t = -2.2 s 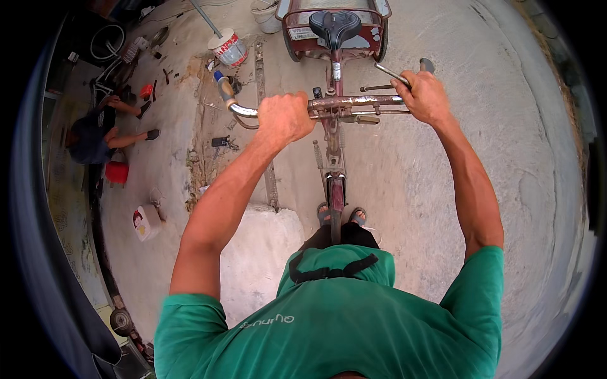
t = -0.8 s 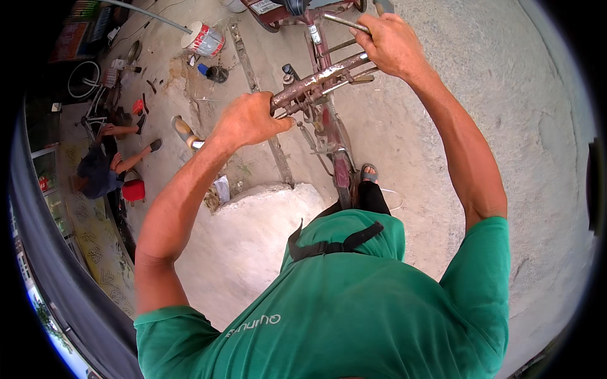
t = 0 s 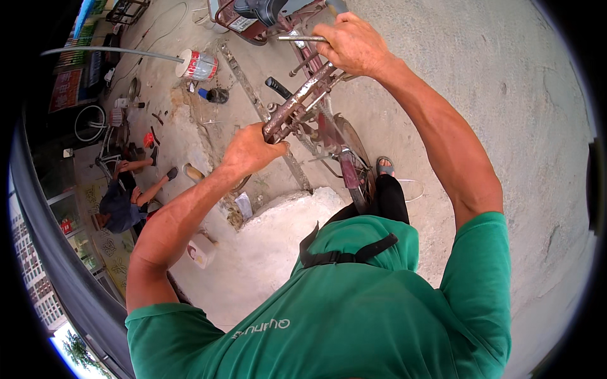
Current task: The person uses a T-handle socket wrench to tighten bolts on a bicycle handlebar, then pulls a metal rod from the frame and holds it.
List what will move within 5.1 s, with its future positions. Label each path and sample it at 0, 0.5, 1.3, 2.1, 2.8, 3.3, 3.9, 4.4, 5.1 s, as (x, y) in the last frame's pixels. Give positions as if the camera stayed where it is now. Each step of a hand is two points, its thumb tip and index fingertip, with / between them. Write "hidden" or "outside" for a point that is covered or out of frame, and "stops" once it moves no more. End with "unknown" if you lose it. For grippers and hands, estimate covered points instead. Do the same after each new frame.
T-handle socket wrench: (315, 51) (333, 103) (349, 114) (346, 126) (324, 71) (345, 111) (352, 131) (319, 75) (339, 101)
rusty tricycle handlebar with grey grips: (298, 100) (303, 121) (304, 129) (303, 133) (303, 112) (308, 130) (304, 143) (308, 114) (310, 126)
left hand: (285, 148)/(271, 144) (269, 138)/(265, 122) (275, 131)/(267, 116) (277, 134)/(268, 117) (291, 149)/(276, 141) (280, 145)/(271, 130) (279, 144)/(276, 126) (296, 157)/(280, 148) (286, 147)/(276, 133)
right hand: (321, 45)/(320, 37) (349, 110)/(351, 108) (354, 137)/(355, 133) (352, 144)/(350, 141) (336, 67)/(337, 62) (348, 122)/(354, 119) (348, 171)/(346, 159) (326, 70)/(330, 65) (351, 101)/(358, 96)

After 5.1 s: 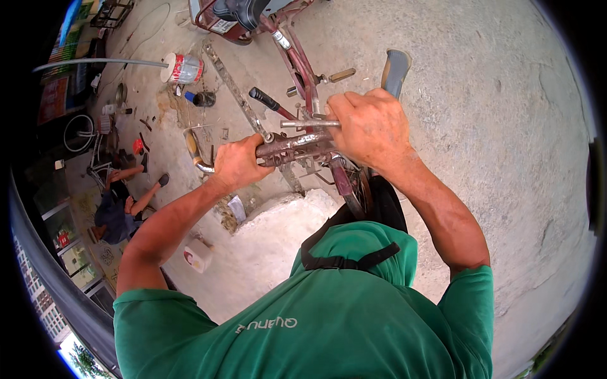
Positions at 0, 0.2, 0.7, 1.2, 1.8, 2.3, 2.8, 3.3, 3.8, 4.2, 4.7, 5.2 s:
T-handle socket wrench: (324, 121) (316, 105) (327, 104) (333, 91) (342, 84) (340, 84) (261, 64) (225, 106) (199, 114) (208, 100) (223, 88) (208, 104)
rusty tricycle handlebar with grey grips: (294, 145) (292, 142) (300, 138) (289, 133) stops
left hand: (270, 163)/(259, 149) (270, 164)/(257, 150) (274, 157)/(259, 142) (280, 155)/(264, 143) (284, 154)/(272, 140) (283, 155)/(270, 142) (283, 151)/(273, 139) stops
right hand: (337, 121)/(344, 116) (328, 104)/(336, 98) (339, 113)/(347, 107) (341, 87)/(347, 78) (348, 73)/(351, 64) (342, 75)/(347, 67) (231, 12)/(231, 2) (186, 60)/(181, 53) (138, 102)/(150, 62) (141, 95)/(205, 54) (151, 63)/(200, 33) (146, 78)/(158, 79)

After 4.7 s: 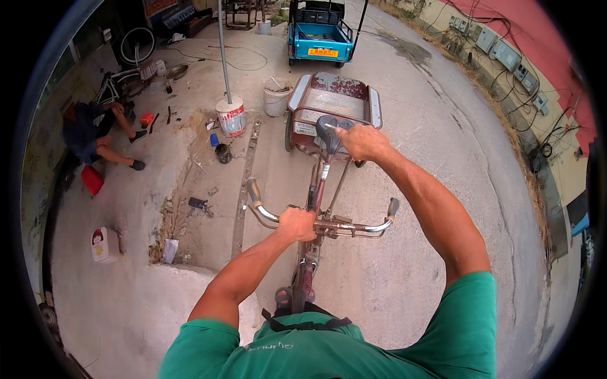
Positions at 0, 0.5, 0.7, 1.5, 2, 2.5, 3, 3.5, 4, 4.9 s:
T-handle socket wrench: (342, 175) (350, 178) (351, 176) (355, 169) (359, 169) (350, 173) (346, 173) (348, 170) (344, 177) (351, 175)
right hand: (339, 130)/(355, 144) (349, 140)/(335, 140) (357, 132)/(357, 136) (364, 136)/(360, 146) (371, 163)/(356, 140) (340, 149)/(366, 154) (334, 139)/(354, 149) (336, 132)/(351, 150) (343, 129)/(343, 133) (365, 141)/(349, 145)

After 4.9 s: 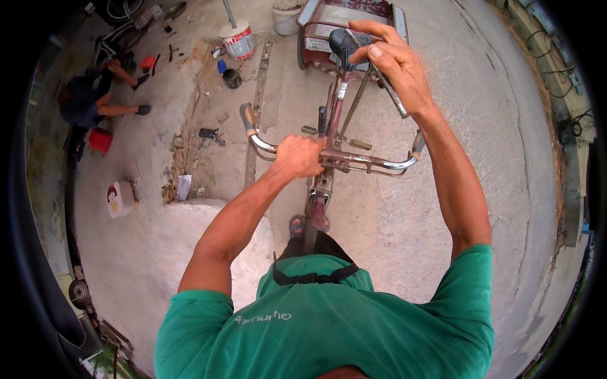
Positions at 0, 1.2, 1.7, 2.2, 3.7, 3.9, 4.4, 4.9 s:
T-handle socket wrench: (358, 97) (354, 103) (357, 100) (353, 103) (350, 93) (345, 97) (353, 95) (356, 94)
right hand: (376, 50)/(356, 57) (369, 55)/(369, 65) (375, 75)/(365, 55) (330, 61)/(372, 72) (319, 55)/(311, 81) (325, 50)/(306, 59) (345, 42)/(339, 45) (391, 32)/(373, 63)

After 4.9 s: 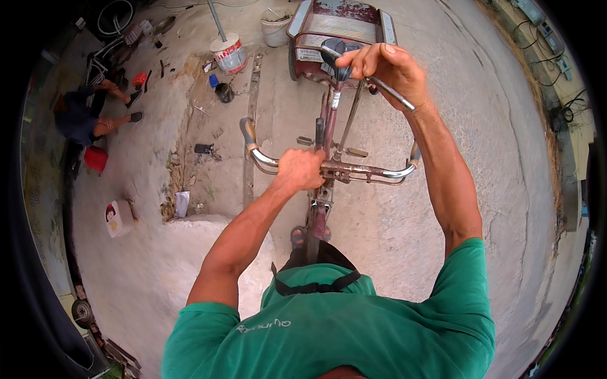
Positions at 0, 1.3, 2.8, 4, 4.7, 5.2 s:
T-handle socket wrench: (354, 107) (356, 117) (350, 115) (407, 127) (411, 133) (403, 125)
left hand: (321, 176)/(314, 162) (318, 176)/(312, 164) (320, 176)/(314, 162) (261, 134)/(244, 121) (259, 132)/(245, 117) (252, 141)/(236, 124)
right hand: (385, 44)/(368, 76) (360, 72)/(366, 82) (315, 76)/(362, 88) (438, 129)/(419, 131) (432, 134)/(416, 137) (424, 126)/(409, 130)

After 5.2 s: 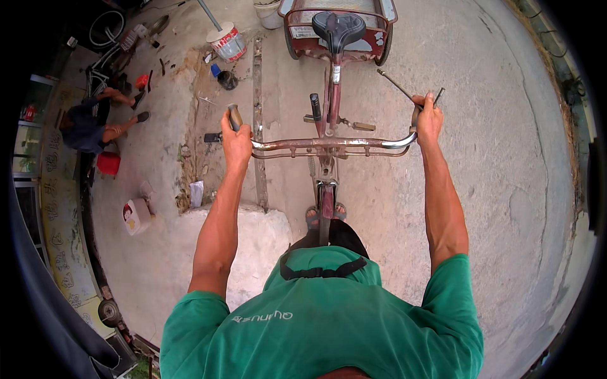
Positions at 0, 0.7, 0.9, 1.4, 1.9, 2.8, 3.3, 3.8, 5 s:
T-handle socket wrench: (406, 94) (417, 101) (415, 98) (417, 101) (413, 100) (428, 129) (302, 216) (328, 219) (308, 205)
left hand: (246, 126)/(229, 111) (253, 114)/(238, 101) (251, 115)/(238, 101) (254, 112)/(241, 98) (252, 115)/(238, 101) (231, 157)/(213, 137) (284, 229)/(281, 233) (313, 229)/(313, 242) (302, 215)/(304, 228)
right hand: (429, 93)/(414, 99) (439, 103)/(425, 108) (438, 101)/(424, 106) (439, 104)/(425, 111) (434, 101)/(422, 107) (487, 136)/(460, 154) (318, 196)/(322, 196) (367, 176)/(363, 177) (400, 164)/(394, 165)

